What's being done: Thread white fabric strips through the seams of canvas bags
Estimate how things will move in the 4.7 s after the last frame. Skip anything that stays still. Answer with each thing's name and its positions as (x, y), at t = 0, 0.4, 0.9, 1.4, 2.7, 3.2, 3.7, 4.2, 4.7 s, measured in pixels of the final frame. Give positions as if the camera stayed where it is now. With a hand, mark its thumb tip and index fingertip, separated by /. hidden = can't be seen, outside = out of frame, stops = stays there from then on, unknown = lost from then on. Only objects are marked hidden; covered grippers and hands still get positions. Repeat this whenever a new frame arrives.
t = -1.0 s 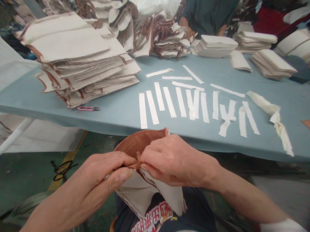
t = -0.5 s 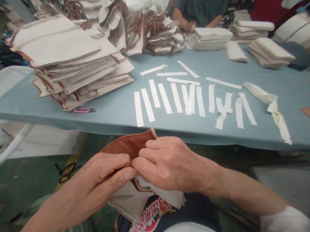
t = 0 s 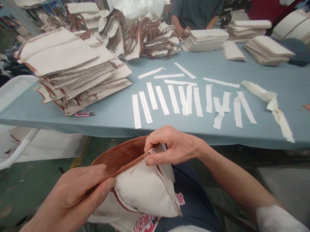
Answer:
cream canvas bag with brown lining: (138, 184) (145, 184) (141, 181) (139, 182) (150, 180) (152, 188) (140, 181) (139, 181) (126, 183)
left hand: (108, 177)/(97, 196) (117, 167)/(126, 164) (130, 159)/(130, 168) (125, 160)/(130, 167) (125, 164)/(127, 160) (139, 163)/(120, 181) unknown
right hand: (143, 164)/(149, 157) (131, 177)/(142, 165) (128, 170)/(142, 160) (134, 157)/(139, 159) (131, 163)/(141, 165) (138, 166)/(145, 168) (139, 170)/(148, 160) (123, 172)/(140, 161) (119, 178)/(135, 165)

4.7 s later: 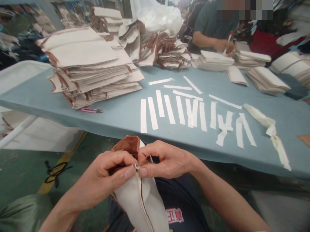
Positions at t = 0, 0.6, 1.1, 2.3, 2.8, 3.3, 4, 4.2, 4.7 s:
cream canvas bag with brown lining: (139, 190) (136, 191) (136, 192) hidden hidden (117, 155) (141, 164) (147, 169) (141, 172)
white fabric strip: (143, 116) (143, 116) (143, 116) (143, 116) (145, 120) (135, 128) (150, 156) (147, 151) (138, 155)
left hand: (137, 168)/(134, 179) (131, 165)/(127, 176) (132, 160)/(115, 178) unknown
right hand: (134, 183)/(147, 171) (134, 169)/(144, 168) (135, 159)/(145, 163) (140, 116)/(142, 115) (140, 105)/(143, 104) (139, 115)/(143, 119) (159, 136)/(149, 149) (146, 151)/(147, 151) (141, 158)/(139, 157)

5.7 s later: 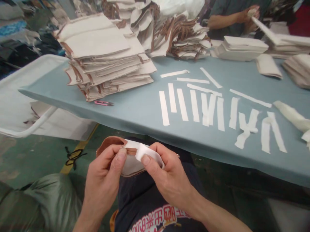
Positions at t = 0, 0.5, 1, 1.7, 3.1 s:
cream canvas bag with brown lining: (130, 161) (140, 158) (147, 162) (151, 161) (156, 167)
white fabric strip: (148, 153) (151, 155) (153, 150) (153, 146) (159, 166)
left hand: (125, 149)/(131, 157) (136, 148)/(143, 153) (137, 146)/(139, 157) (140, 141)/(139, 153) (141, 149)/(144, 153)
right hand: (141, 157)/(147, 168) (143, 153)/(148, 164) (153, 143)/(156, 156) (152, 142)/(155, 152) (155, 139)/(153, 147)

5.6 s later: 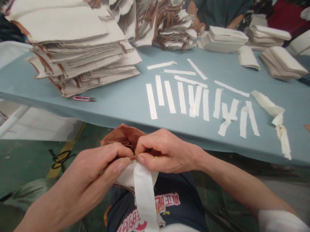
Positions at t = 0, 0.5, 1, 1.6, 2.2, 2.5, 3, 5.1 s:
cream canvas bag with brown lining: (132, 164) (119, 170) (118, 183) (107, 182) hidden hidden hidden hidden
white fabric strip: (144, 195) (121, 202) (117, 218) (108, 215) hidden hidden hidden hidden
cream canvas bag with brown lining: (58, 19) (58, 19) (58, 19) (58, 19) (58, 19) (58, 19) (58, 19) (96, 137)
left hand: (126, 161)/(132, 169) (118, 166)/(97, 174) (117, 165)/(98, 192) (116, 188)/(81, 214) unknown
right hand: (142, 159)/(149, 165) (110, 188)/(130, 178) (112, 175)/(129, 173) (109, 186)/(129, 183) (95, 139)/(103, 142) unknown

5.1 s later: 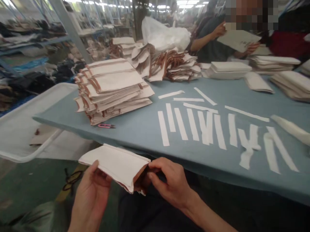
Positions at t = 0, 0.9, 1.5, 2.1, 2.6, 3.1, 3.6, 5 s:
cream canvas bag with brown lining: (118, 165) (131, 172) (125, 174) (117, 175) (132, 196) (151, 195) (157, 199) (142, 197)
right hand: (152, 174)/(150, 169) (143, 170)/(136, 152) (136, 176)/(129, 160) (101, 210)/(99, 178) (138, 202)/(139, 197) (150, 213)/(161, 200) (152, 202)/(162, 197) (140, 202)/(148, 191)

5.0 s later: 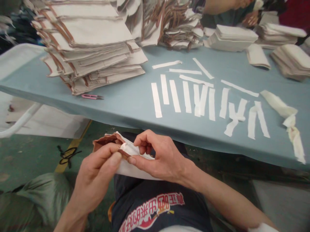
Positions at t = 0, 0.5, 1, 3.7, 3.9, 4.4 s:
cream canvas bag with brown lining: (131, 158) (129, 172) (136, 169) (128, 176) (114, 181) (115, 182)
left hand: (119, 151)/(128, 160) (125, 153)/(125, 167) (125, 151)/(127, 162) (114, 158)/(118, 149) (112, 156)/(108, 167) (95, 153)/(99, 170)
right hand: (128, 160)/(136, 151) (108, 185)/(112, 147) (116, 171)/(142, 149) (111, 176)/(137, 163) (112, 174)/(133, 168) (120, 162)/(135, 161)

